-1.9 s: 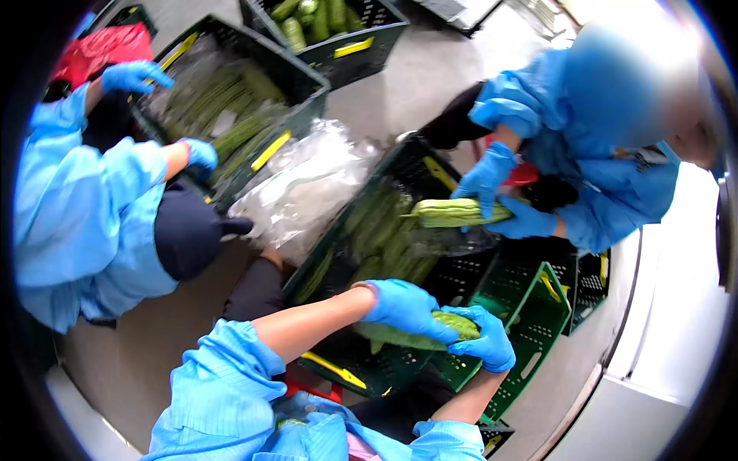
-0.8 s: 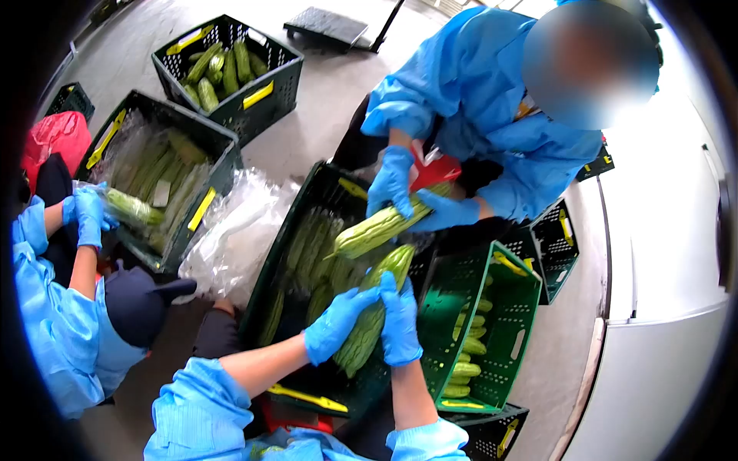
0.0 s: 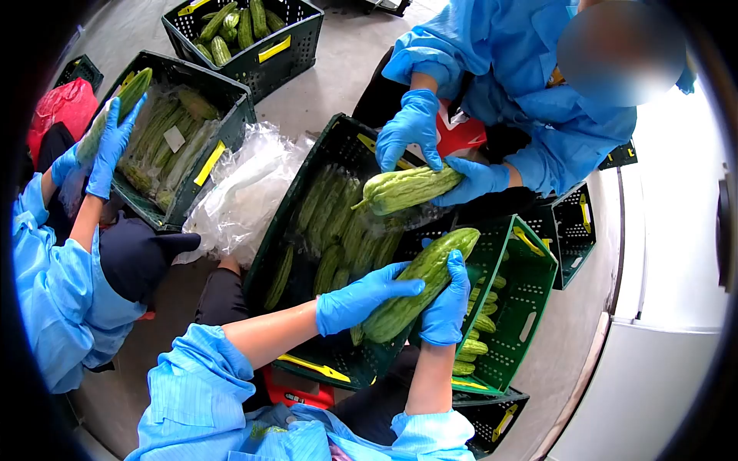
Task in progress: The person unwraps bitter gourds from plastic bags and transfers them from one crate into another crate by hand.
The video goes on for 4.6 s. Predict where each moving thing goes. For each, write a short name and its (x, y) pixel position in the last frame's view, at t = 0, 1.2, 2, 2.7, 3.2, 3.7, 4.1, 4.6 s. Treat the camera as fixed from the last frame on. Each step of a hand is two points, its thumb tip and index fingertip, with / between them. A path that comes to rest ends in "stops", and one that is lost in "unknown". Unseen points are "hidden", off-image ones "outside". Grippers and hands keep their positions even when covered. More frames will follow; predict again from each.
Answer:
left hand: (422, 285)/(425, 273) (407, 271)/(413, 279) (406, 269)/(406, 280) (401, 262)/(400, 269) (419, 301)/(412, 284) (409, 294)/(402, 275) (413, 297)/(402, 282) (422, 309)/(410, 293)
right hand: (450, 255)/(446, 239) (434, 246)/(430, 235) (428, 248)/(427, 237) (456, 244)/(444, 236) (470, 254)/(469, 240) (432, 259)/(446, 232) (440, 265)/(447, 235) (470, 256)/(462, 232)

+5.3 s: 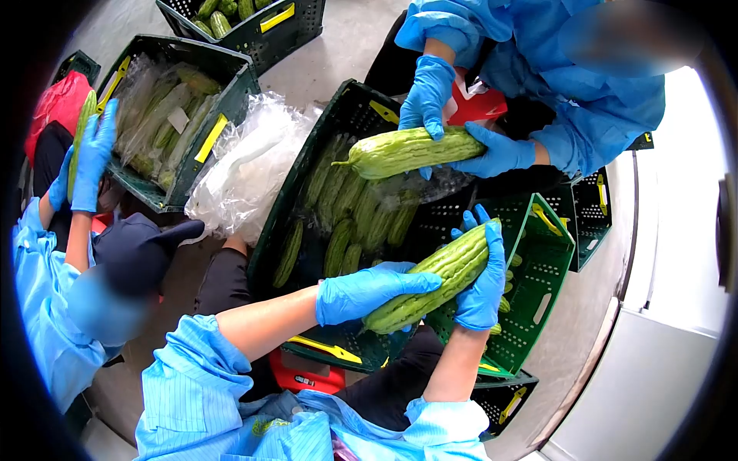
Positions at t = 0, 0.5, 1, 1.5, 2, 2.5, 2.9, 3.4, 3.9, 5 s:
large bitter gourd: (434, 280) (391, 333) (386, 326) (388, 306) (393, 304) (404, 258) (444, 296) (445, 294) (443, 301) (427, 286)
left hand: (439, 280)/(439, 297) (405, 303)/(411, 315) (402, 302)/(407, 322) (401, 299)/(403, 321) (402, 296)/(405, 316) (412, 285)/(402, 263) (422, 291)/(421, 269) (428, 308)/(436, 292) (418, 323)/(434, 301) (408, 288)/(425, 299)
right hand: (498, 227)/(480, 211) (361, 231)/(396, 181) (357, 206)/(377, 160) (432, 181)/(490, 155) (435, 183)/(482, 158) (461, 221)/(493, 210) (498, 246)/(478, 222) (514, 252)/(497, 229) (504, 253)/(488, 236) (488, 240)/(476, 229)

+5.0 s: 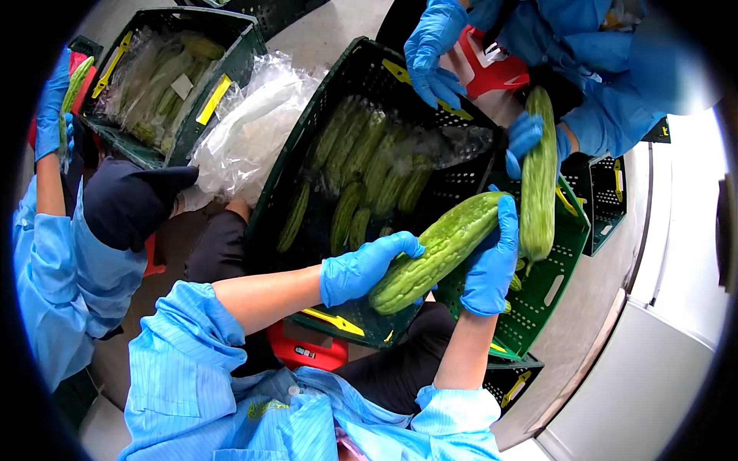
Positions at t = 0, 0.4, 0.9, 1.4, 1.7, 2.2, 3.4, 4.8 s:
large bitter gourd: (441, 251) (433, 211) (439, 182) (440, 185) (438, 184) (449, 185) (416, 283) (483, 311)
left hand: (419, 252)/(437, 266) (426, 205)/(433, 221) (432, 210)/(423, 187) (434, 221)/(420, 183) (429, 223)/(416, 185) (436, 240)/(421, 180) (321, 252)/(294, 240) (364, 344)/(343, 330)
right hand: (509, 202)/(495, 192) (440, 190)/(438, 178) (437, 170)/(440, 157) (443, 178)/(440, 158) (441, 181)/(438, 162) (441, 192)/(449, 171) (436, 249)/(404, 245) (481, 302)/(477, 309)

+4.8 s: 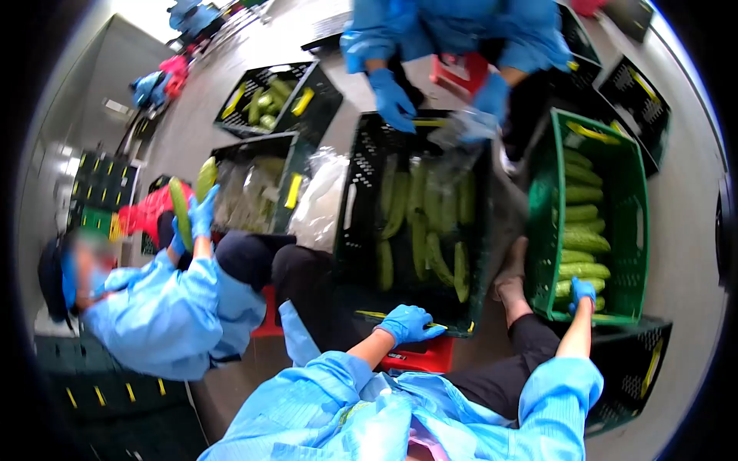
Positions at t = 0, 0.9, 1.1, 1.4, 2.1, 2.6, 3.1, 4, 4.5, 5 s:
curved bitter gourd: (437, 259) (437, 259) (437, 259) (437, 259) (437, 259) (441, 261) (450, 265) (478, 279) (472, 300) (462, 287)
left hand: (441, 331)/(425, 326) (431, 317)/(427, 313) (427, 321)/(425, 317) (421, 321)/(420, 319) (315, 173)/(326, 174) (268, 148)/(286, 137) (275, 141)/(294, 130) (387, 282)/(417, 273) (381, 277)/(400, 279) (361, 220)/(368, 210)
right hand: (572, 277)/(575, 288) (415, 299)/(429, 304) (420, 298)/(436, 303) (432, 300)/(445, 304) (424, 302)/(432, 307) (424, 270)/(441, 263) (434, 250)/(448, 251) (467, 281)/(478, 266) (410, 328)/(435, 311) (384, 286)/(396, 290)

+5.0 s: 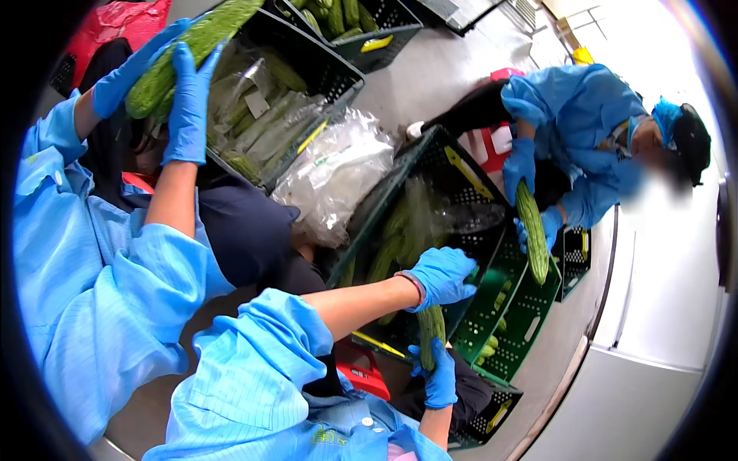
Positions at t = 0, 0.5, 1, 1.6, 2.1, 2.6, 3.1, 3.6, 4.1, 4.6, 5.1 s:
curved bitter gourd: (430, 328) (435, 12) (349, 22) stops
pair of bitter gourds: (190, 55) (190, 55) (347, 133) (456, 225) (458, 335) (530, 355) (513, 329) (506, 301) (511, 296) hidden hidden
straight bitter gourd: (401, 299) (401, 299) (401, 299) (401, 299) (401, 299) (401, 299) (401, 299) (401, 299) (401, 299) (401, 299) (406, 283)
left hand: (474, 289)/(464, 271) (341, 101)/(347, 96) (352, 172)/(377, 88) (438, 204)/(457, 202) (474, 233)/(477, 255) (434, 362)/(422, 353) (426, 360)/(425, 348) (420, 349)/(414, 337) (409, 356)/(404, 350) (475, 309)/(468, 308) (485, 255)/(480, 256)
right hand: (439, 339)/(425, 335) (500, 85)/(491, 69) (389, 195)/(395, 67) (408, 280)/(466, 230) (476, 365)/(449, 326) (539, 363)/(524, 340) (522, 322)/(512, 318) (509, 296)/(497, 295) (540, 297)/(538, 290) (425, 278)/(418, 282) (345, 289)/(349, 286)

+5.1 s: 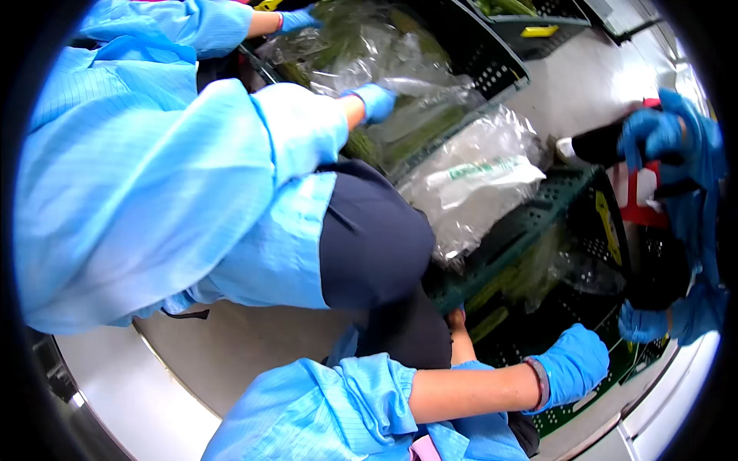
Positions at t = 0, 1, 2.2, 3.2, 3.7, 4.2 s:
straight bitter gourd: (498, 316) (527, 287) (567, 300) (577, 290) stops
left hand: (588, 372)/(583, 370) (610, 334)/(608, 315) (608, 326)/(609, 307) (610, 338)/(619, 300) (604, 350)/(626, 301) (620, 304)/(618, 295)
right hand: (438, 303)/(443, 299) (507, 336)/(520, 318) (579, 364)/(591, 327) (595, 353)/(603, 317) (583, 348)/(601, 315) (604, 357)/(597, 317)

